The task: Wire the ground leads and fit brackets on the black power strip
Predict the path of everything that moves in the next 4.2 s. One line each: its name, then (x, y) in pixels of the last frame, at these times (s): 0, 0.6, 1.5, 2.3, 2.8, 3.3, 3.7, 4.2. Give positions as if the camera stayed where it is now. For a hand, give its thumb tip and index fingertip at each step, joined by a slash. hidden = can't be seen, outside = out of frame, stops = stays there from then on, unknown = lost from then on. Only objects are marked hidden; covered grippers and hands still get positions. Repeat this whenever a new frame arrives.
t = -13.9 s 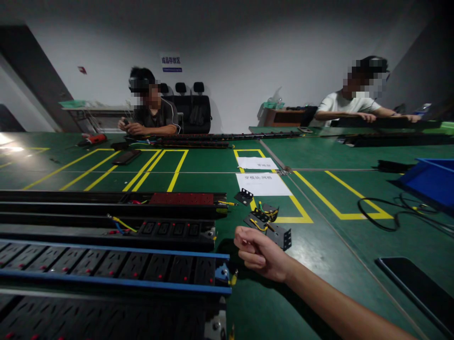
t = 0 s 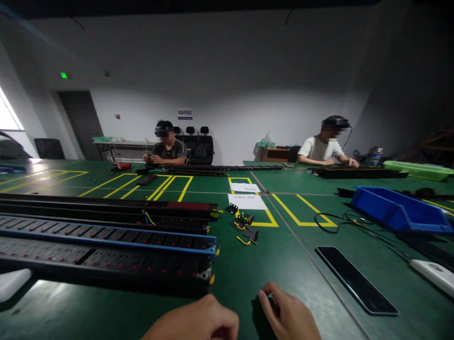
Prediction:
left hand: outside (199, 305)/(192, 315) (206, 306)/(190, 323) stops
right hand: (257, 294)/(262, 304) (260, 297)/(264, 307) (261, 296)/(264, 305) (261, 296)/(264, 304) (261, 296)/(263, 304) (261, 297)/(263, 304) (261, 298)/(264, 305) (259, 258)/(257, 256)

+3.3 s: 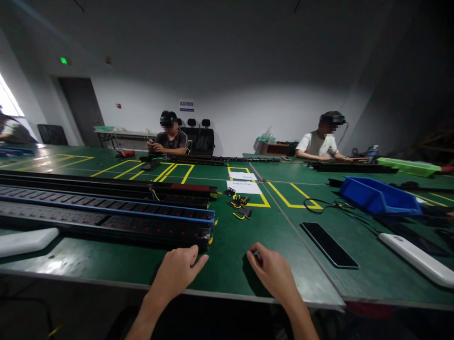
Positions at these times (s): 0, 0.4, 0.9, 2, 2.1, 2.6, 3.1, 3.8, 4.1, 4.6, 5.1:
short yellow ground lead: (238, 217) (238, 217) (238, 217) (231, 219) (230, 219) (233, 207) (235, 205) (234, 206) (234, 207) stops
right hand: (249, 253)/(251, 259) (249, 254)/(251, 259) (250, 226)/(249, 225) (234, 218)/(235, 218) (234, 219)/(234, 220) (234, 207)/(233, 209) (235, 206)/(231, 205) (232, 211)/(236, 212) (234, 207)/(233, 208) (235, 208)/(235, 208) (232, 210)/(237, 212)

